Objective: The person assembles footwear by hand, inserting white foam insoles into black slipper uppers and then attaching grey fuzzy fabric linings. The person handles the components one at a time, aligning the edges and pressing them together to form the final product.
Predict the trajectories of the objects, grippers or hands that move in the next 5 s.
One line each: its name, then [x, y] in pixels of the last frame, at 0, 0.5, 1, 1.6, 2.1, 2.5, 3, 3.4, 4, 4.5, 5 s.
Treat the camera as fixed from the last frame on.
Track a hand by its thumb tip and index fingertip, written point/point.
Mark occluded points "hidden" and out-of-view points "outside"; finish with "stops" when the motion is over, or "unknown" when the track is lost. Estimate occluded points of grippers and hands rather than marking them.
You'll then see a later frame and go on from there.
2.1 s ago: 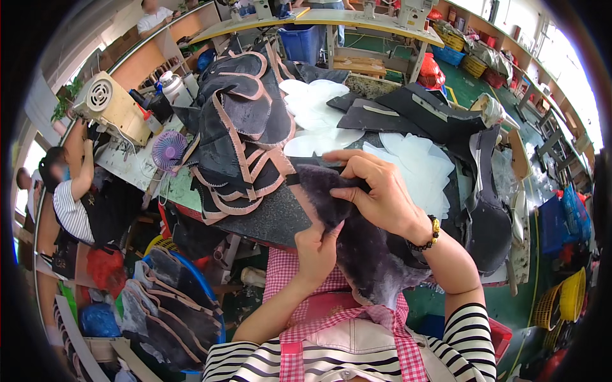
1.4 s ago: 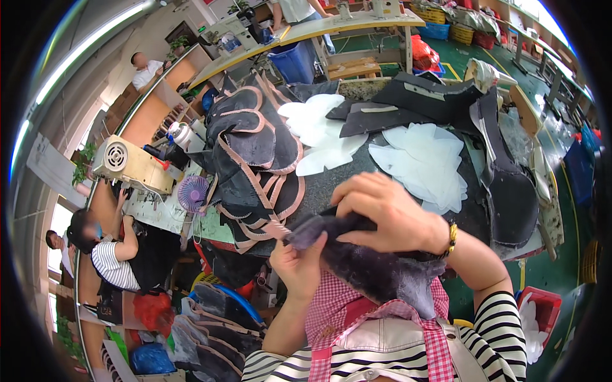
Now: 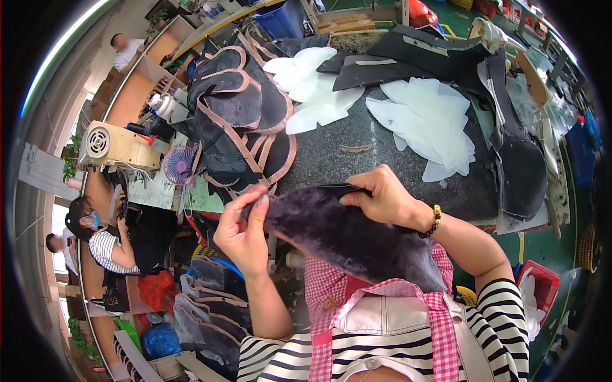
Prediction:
fur-lined black upper with pink trim: [349, 239] [349, 241] [356, 215] [403, 225] [410, 238] [462, 209] [210, 340] [180, 310] stops
black upper with pink trim and buckle: [229, 110] [229, 110] [229, 110] [229, 110] [229, 110] [229, 110] [229, 110] [229, 110] [229, 110] [206, 94] [226, 118]
left hand: [268, 202]/[256, 195] [315, 193]/[310, 195] [349, 179]/[343, 137] [355, 211]/[377, 202] [342, 221]/[355, 219] [399, 216]/[399, 186] [197, 338]/[195, 344] [218, 210]/[193, 200] [348, 78]/[338, 59] [185, 102]/[180, 111] [231, 136]/[231, 130]
right hand: [343, 202]/[355, 200] [365, 216]/[371, 211] [394, 194]/[392, 175] [434, 218]/[425, 198] [447, 259]/[436, 230] [542, 151]/[537, 119] [416, 136]/[407, 123] [413, 175]/[409, 165] [405, 182]/[402, 173] [406, 175]/[402, 167] [414, 120]/[434, 109]

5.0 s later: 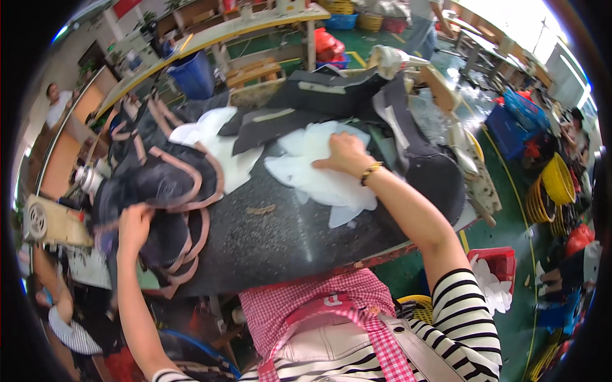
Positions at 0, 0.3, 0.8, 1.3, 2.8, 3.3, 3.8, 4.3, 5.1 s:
black upper with pink trim and buckle: [143, 196] [100, 175] [238, 217] [295, 232] [295, 232] [295, 232] [295, 232] [299, 219] [320, 206]
black upper with pink trim: hidden [124, 196] [124, 196] [124, 196] [142, 158] [146, 154] stops
white crescent foam insert: [330, 143] [339, 136] [377, 113] [305, 231] [363, 184] [363, 184] [363, 184] [363, 184] [360, 202]
white notched foam insert: hidden hidden hidden hidden [219, 189] [255, 152] [268, 237] [277, 254] hidden
left hand: [151, 213]/[150, 206] [78, 172]/[70, 172] [241, 247]/[254, 230] [275, 245]/[274, 246] [138, 170]/[130, 161] [229, 193]/[232, 182] [242, 255]/[253, 263] [268, 272]/[265, 271] [251, 290]/[237, 268]
right hand: [317, 167]/[336, 149] [323, 148]/[332, 144] [378, 129]/[376, 130] [321, 215]/[323, 214] [218, 210]/[224, 179] [260, 149]/[261, 156] [293, 248]/[280, 225] [296, 266]/[285, 253] [270, 285]/[272, 266]

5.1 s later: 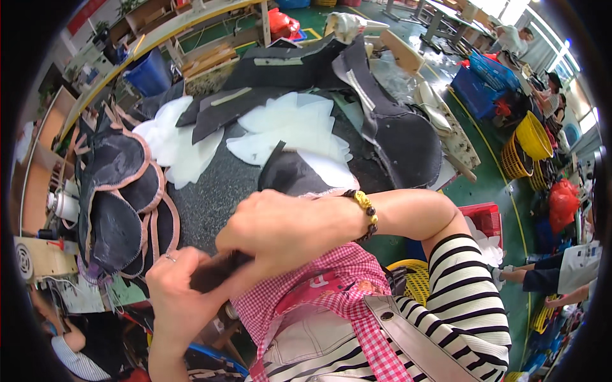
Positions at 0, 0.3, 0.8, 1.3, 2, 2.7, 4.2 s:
black upper with pink trim and buckle: [287, 181] [298, 327] [172, 166] [178, 196] [178, 196] [175, 193] [306, 252]
grey and black fuzzy lining: [392, 129] [392, 129] [394, 121] [379, 118] [347, 189] [271, 229] [295, 181]
left hand: [231, 286]/[210, 264] [263, 351]/[251, 325] [146, 222]/[143, 214] [369, 198]/[371, 162] [326, 240]/[301, 199] [164, 217]/[140, 205] [288, 220]/[267, 225]
right hand: [248, 277]/[246, 255] [290, 334]/[264, 324] [378, 161]/[391, 149] [402, 102]/[390, 100] [311, 152]/[300, 188] [229, 264]/[216, 239] [333, 181]/[328, 177]

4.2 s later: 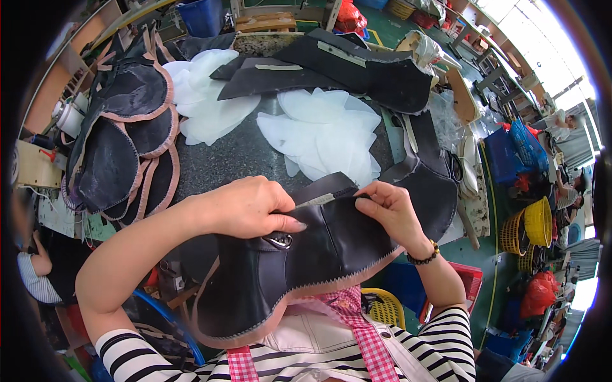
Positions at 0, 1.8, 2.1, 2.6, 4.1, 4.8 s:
black upper with pink trim and buckle: [301, 263] [290, 316] [291, 320] [302, 294] [284, 321] [291, 315]
grey and black fuzzy lining: [320, 191] [308, 311] [304, 318] [285, 325] outside [274, 374]
left hand: [299, 230]/[273, 224] [290, 302]/[265, 278] [302, 306]/[273, 281] [260, 295]/[250, 267] [251, 318]/[249, 324] [247, 303]/[250, 302]
right hand: [356, 203]/[352, 196] [356, 292]/[344, 271] [353, 290]/[356, 278] [377, 248]/[369, 244] [305, 313]/[317, 271] [304, 300]/[313, 264]

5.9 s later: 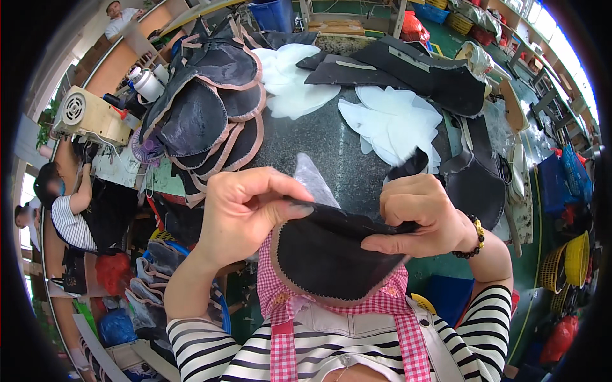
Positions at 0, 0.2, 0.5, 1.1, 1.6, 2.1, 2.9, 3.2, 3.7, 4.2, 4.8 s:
black upper with pink trim and buckle: [335, 256] [341, 258] [332, 222] [320, 200] [337, 225] [369, 147] [356, 223] [303, 187] [291, 168] [301, 177] [316, 170]
white crescent foam insert: hidden hidden hidden [300, 188] hidden hidden hidden hidden [301, 168] [313, 179] hidden
grey and black fuzzy lining: [330, 205] [332, 207] [342, 177] [367, 170] [361, 178] [360, 180] [337, 185] [349, 210] [348, 194] [334, 209] [344, 212]
left hand: [300, 203]/[302, 194] [310, 194]/[312, 182] [296, 176]/[302, 162] [346, 233]/[351, 220] [301, 229]/[307, 221] [312, 210]/[306, 210] [312, 229]/[310, 205] [307, 227]/[310, 208] [312, 226]/[311, 210] [309, 249]/[305, 237] [304, 211]/[292, 186]
right hand: [368, 246]/[400, 223] [350, 244]/[381, 220] [390, 206]/[408, 185] [383, 219]/[363, 189] [384, 216]/[367, 203] [379, 231]/[360, 219] [340, 189]/[321, 160] [335, 192]/[315, 175] [326, 175]/[312, 164] [339, 214]/[331, 191] [329, 196]/[342, 184]

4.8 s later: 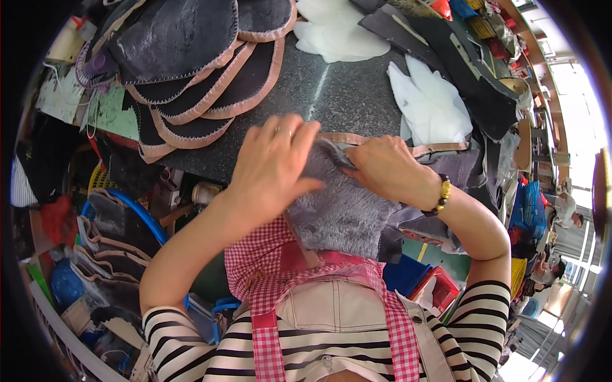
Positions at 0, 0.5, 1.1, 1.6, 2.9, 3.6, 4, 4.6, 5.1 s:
black upper with pink trim and buckle: [344, 140] [348, 171] [357, 176] [382, 174] [419, 158] [437, 146] [401, 116] [359, 75] [367, 106]
grey and black fuzzy lining: [368, 205] [378, 219] [372, 222] [377, 222] [379, 212] [401, 206] [381, 202] [373, 160] [321, 171]
left hand: [320, 192]/[313, 157] [315, 203]/[309, 192] [340, 197]/[332, 185] [365, 194]/[357, 177] [395, 179]/[390, 168] [409, 180]/[394, 168] [391, 179]/[388, 164] [380, 121]/[375, 98] [257, 81]/[256, 66]
right hand: [348, 175]/[365, 165] [361, 191]/[378, 169] [367, 197]/[379, 180] [385, 191]/[402, 177] [443, 173]/[444, 163] [483, 168]/[474, 147] [495, 126]/[453, 140] [451, 173]/[452, 123] [395, 302]/[367, 211]

